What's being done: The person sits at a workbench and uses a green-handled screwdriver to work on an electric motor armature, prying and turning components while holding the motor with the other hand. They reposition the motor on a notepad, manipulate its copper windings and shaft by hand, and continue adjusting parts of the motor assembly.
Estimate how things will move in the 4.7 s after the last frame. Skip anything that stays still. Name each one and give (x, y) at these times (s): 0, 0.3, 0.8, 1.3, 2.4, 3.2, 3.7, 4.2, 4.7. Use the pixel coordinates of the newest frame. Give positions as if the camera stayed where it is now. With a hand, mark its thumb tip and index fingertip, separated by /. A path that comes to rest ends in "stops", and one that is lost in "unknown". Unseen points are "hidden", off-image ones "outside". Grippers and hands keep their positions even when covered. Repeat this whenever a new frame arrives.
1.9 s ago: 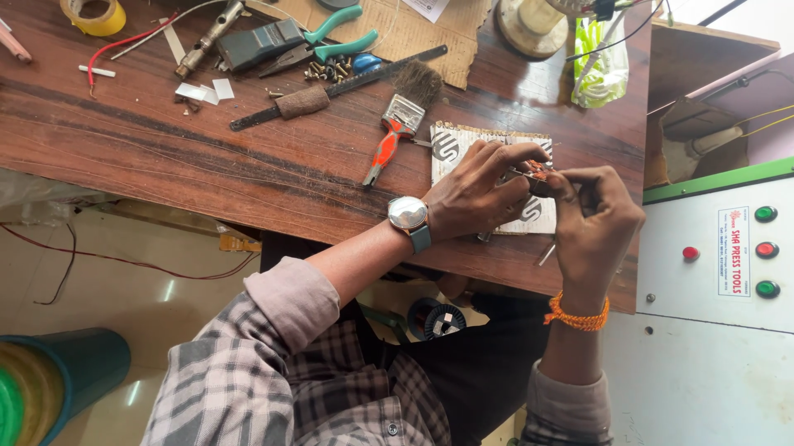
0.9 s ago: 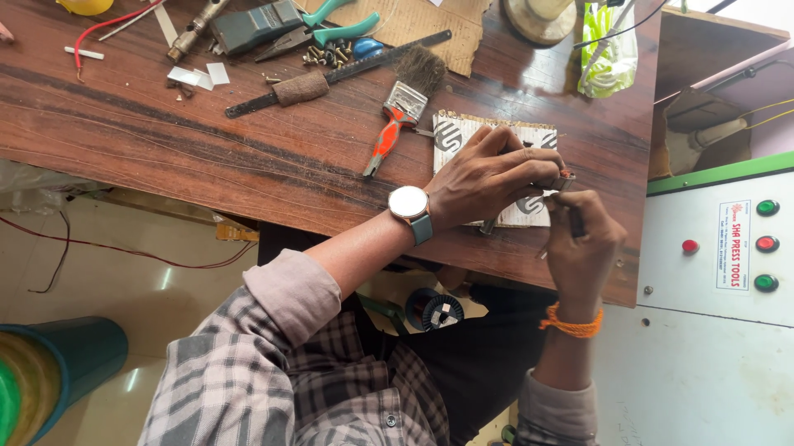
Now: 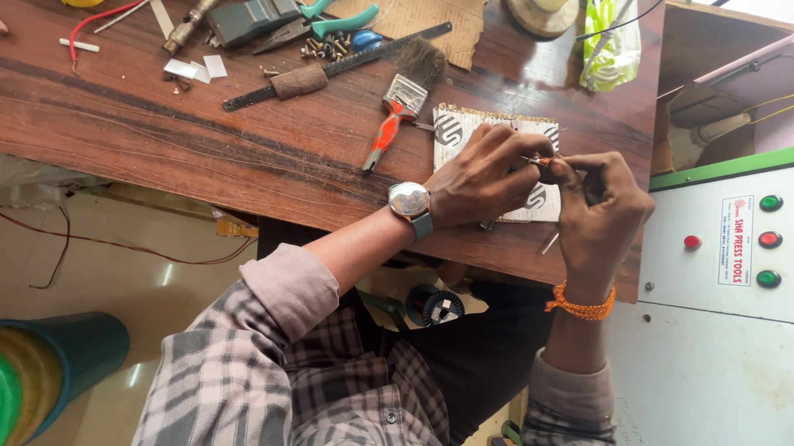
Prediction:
left hand: (534, 192)/(534, 178) (531, 193)/(526, 178) (540, 199)/(566, 150) (533, 190)/(567, 181) (528, 177)/(567, 164) (528, 206)/(535, 199) (534, 191)/(529, 180) (538, 189)/(542, 180) (547, 191)/(566, 159)
right hand: (557, 156)/(569, 163) (552, 147)/(561, 148) (579, 158)/(588, 160) (543, 202)/(548, 200) (544, 197)/(548, 186) (540, 221)/(543, 204) (566, 164)/(578, 161) (562, 139)/(567, 134) (573, 175)/(582, 177)

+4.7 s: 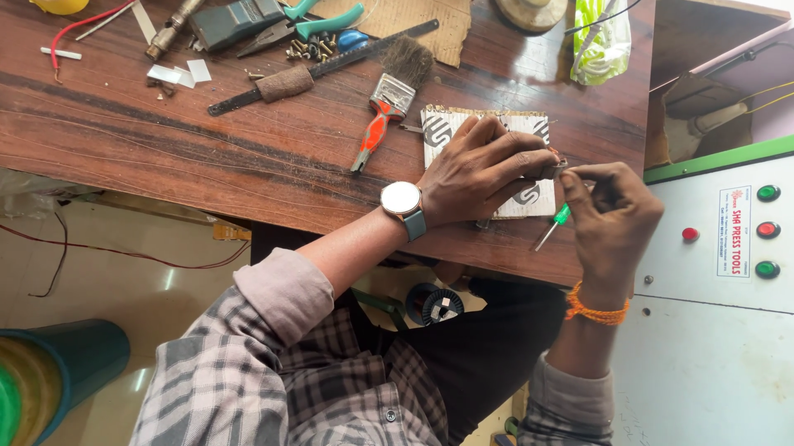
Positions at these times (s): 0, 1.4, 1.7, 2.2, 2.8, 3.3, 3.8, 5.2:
left hand: (537, 188)/(555, 156) (527, 193)/(516, 181) (533, 193)/(522, 182) (540, 188)/(566, 157) (531, 207)/(518, 200) (528, 189)/(519, 179) (546, 193)/(571, 140) (529, 183)/(519, 179)
right hand: (563, 171)/(572, 173) (556, 144)/(567, 153) (560, 135)/(568, 135) (572, 183)/(585, 187) (535, 220)/(541, 214) (552, 155)/(563, 160) (576, 145)/(581, 146) (554, 160)/(563, 162)

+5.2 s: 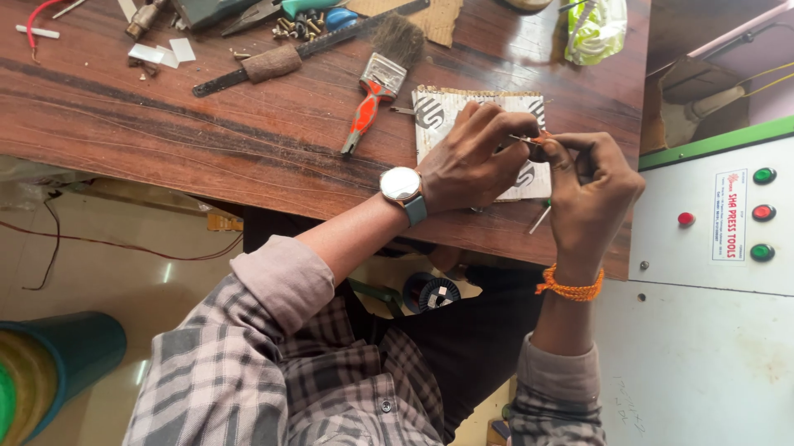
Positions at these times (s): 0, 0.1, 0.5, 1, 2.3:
left hand: (522, 164)/(512, 159) (522, 164)/(512, 161) (526, 169)/(519, 160) (539, 170)/(557, 134) (533, 169)/(528, 162)
right hand: (547, 139)/(557, 141) (544, 135)/(554, 136) (549, 120)/(557, 120) (571, 150)/(585, 155) (557, 144)/(571, 154)

